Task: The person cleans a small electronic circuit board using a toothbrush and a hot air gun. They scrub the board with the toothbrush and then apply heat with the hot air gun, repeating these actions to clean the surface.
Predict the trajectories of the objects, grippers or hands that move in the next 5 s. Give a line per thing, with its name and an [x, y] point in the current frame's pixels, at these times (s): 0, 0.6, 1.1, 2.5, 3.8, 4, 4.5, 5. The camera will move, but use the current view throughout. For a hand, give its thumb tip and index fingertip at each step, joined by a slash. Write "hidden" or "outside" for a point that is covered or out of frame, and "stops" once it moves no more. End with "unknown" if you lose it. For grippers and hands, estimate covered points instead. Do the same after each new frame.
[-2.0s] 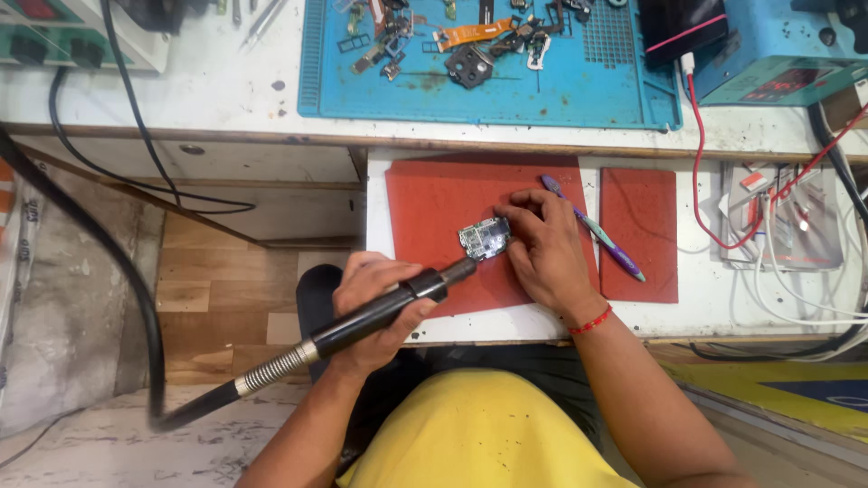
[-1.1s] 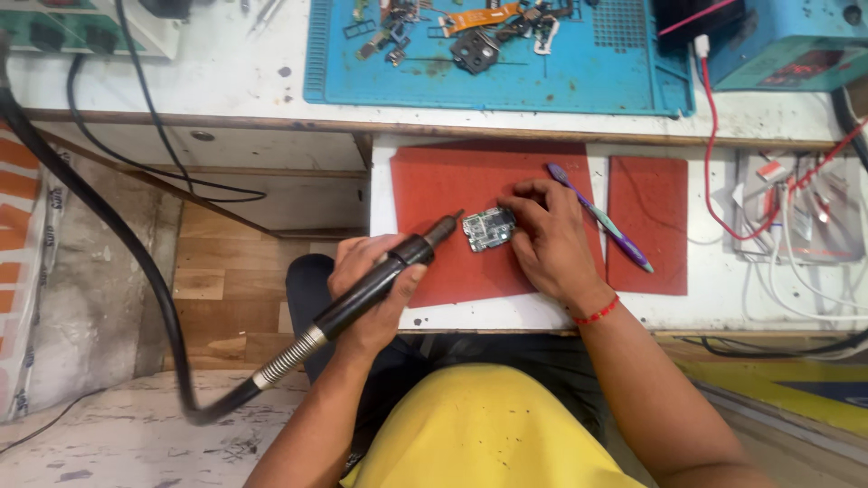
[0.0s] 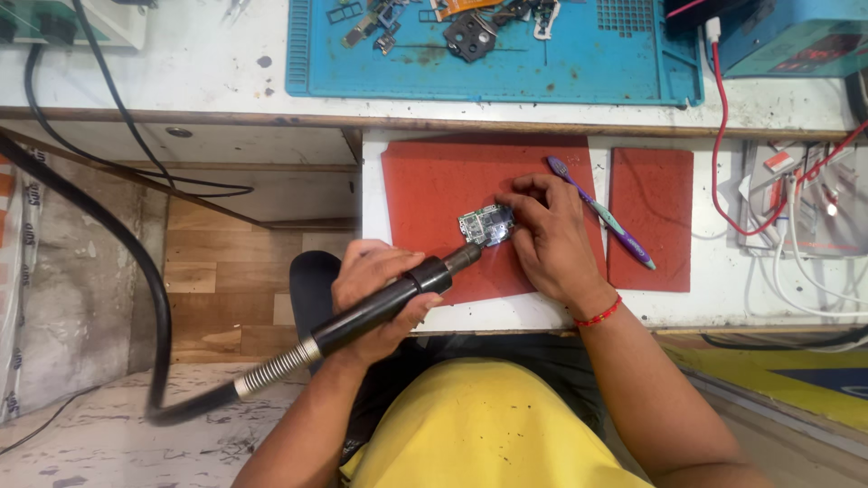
black hot air gun: [384, 305] [362, 283] [370, 293] [274, 159] [104, 29] stops
small circuit board: [487, 225] [487, 225] [478, 234] [478, 234] [478, 234] [478, 234] [463, 232] [463, 228]
purple and green toothbrush: [601, 211] [601, 211] [601, 211] [601, 211] [601, 211] [600, 203] [507, 257] [498, 284]
left hand: [439, 299]/[418, 261] [412, 260]/[395, 241] [428, 282]/[411, 261] [223, 226]/[240, 202] [315, 125]/[302, 116] [470, 271]/[441, 217] [473, 263]/[444, 229] [468, 264]/[444, 227]
right hand: [526, 227]/[502, 198] [523, 228]/[502, 198] [522, 223]/[515, 190] [507, 281]/[553, 223] [581, 238]/[609, 202] [604, 213]/[615, 194] [536, 289]/[512, 243] [529, 291]/[496, 268]

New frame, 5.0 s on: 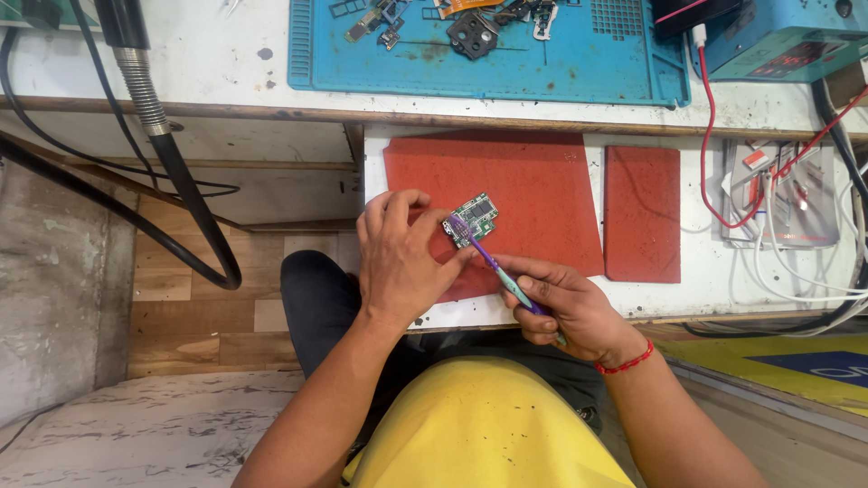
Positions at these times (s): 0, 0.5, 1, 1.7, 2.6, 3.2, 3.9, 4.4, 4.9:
purple and green toothbrush: [502, 275] [481, 250] [500, 226] [492, 231] [494, 256] [512, 217] [503, 257] [491, 251] [505, 222]
right hand: [530, 283]/[496, 262] [513, 284]/[488, 242] [538, 267]/[510, 226] [531, 271]/[499, 231] [527, 290]/[493, 245] [548, 272]/[515, 225] [539, 288]/[500, 248] [536, 288]/[495, 246] [544, 271]/[508, 223]

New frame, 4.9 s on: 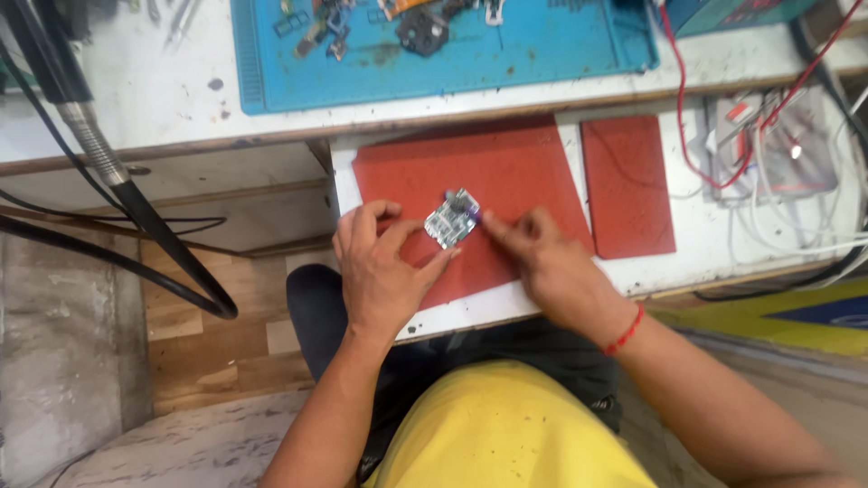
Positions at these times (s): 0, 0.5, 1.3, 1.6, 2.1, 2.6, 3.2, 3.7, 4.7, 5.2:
purple and green toothbrush: [476, 216] [465, 235] [482, 255] [467, 246] [483, 215] [467, 237] [473, 212] [467, 236] [473, 213] [460, 225]
left hand: [453, 255]/[423, 229] [452, 250]/[419, 218] [454, 254]/[414, 207] [453, 253]/[415, 211] [448, 254]/[419, 225] [451, 255]/[418, 230] [452, 258]/[420, 232] [451, 257]/[419, 233] [442, 256]/[415, 227] [444, 255]/[414, 225]
right hand: [531, 259]/[486, 215] [521, 272]/[475, 231] [532, 280]/[482, 240] [517, 270]/[466, 234] [523, 258]/[493, 216] [518, 277]/[475, 231] [520, 251]/[483, 211] [523, 270]/[480, 234] [519, 257]/[482, 213] [525, 272]/[473, 228]

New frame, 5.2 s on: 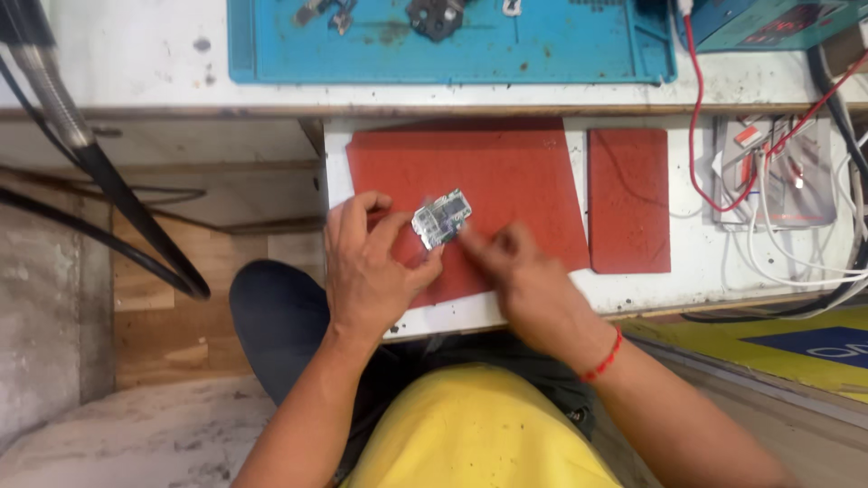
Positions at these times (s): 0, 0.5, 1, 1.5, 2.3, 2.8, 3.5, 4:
purple and green toothbrush: [456, 228] [457, 243] [466, 247] [468, 233] [461, 233] [468, 221] [465, 239] [451, 248]
right hand: [517, 282]/[469, 232] [512, 284]/[476, 244] [520, 288]/[467, 237] [514, 280]/[481, 234] [511, 279]/[471, 232] [503, 267]/[478, 224] [521, 288]/[475, 234] [503, 288]/[463, 246]

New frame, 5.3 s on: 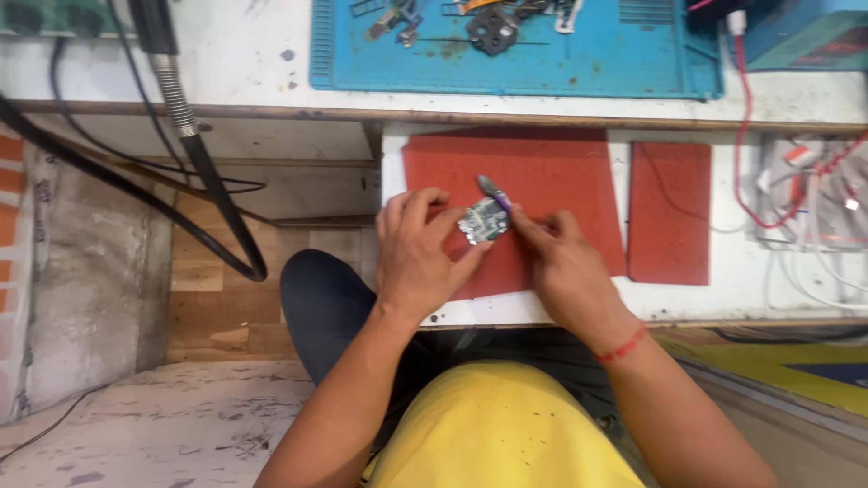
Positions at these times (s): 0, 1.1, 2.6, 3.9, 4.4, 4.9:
purple and green toothbrush: [507, 206] [490, 227] [523, 235] [503, 242] [503, 243] [517, 217]
left hand: [483, 249]/[462, 216] [478, 247]/[459, 198] [493, 251]/[461, 222] [486, 257]/[457, 229] stops
right hand: [546, 257]/[513, 209] [544, 271]/[504, 229] [569, 277]/[539, 229] [543, 282]/[507, 240] [538, 274]/[510, 236] [550, 261]/[526, 220]

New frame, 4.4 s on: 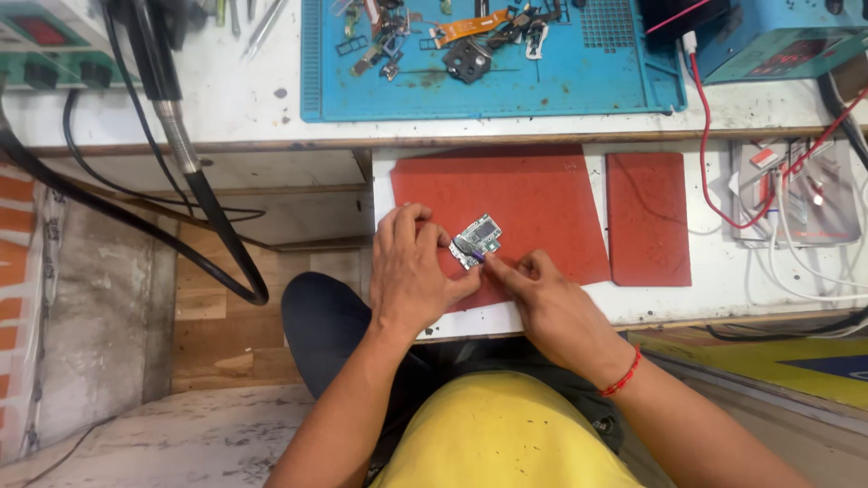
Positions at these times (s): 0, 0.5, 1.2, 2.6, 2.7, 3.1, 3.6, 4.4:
purple and green toothbrush: [483, 259] [494, 234] [494, 230] [489, 246] [483, 267] [506, 232] [497, 247] [481, 254]
right hand: [518, 287]/[489, 252] [528, 274]/[502, 236] [527, 273]/[500, 232] [539, 285]/[499, 243] [526, 294]/[489, 261] [541, 276]/[512, 233] [540, 287]/[505, 246] [525, 291]/[485, 250]

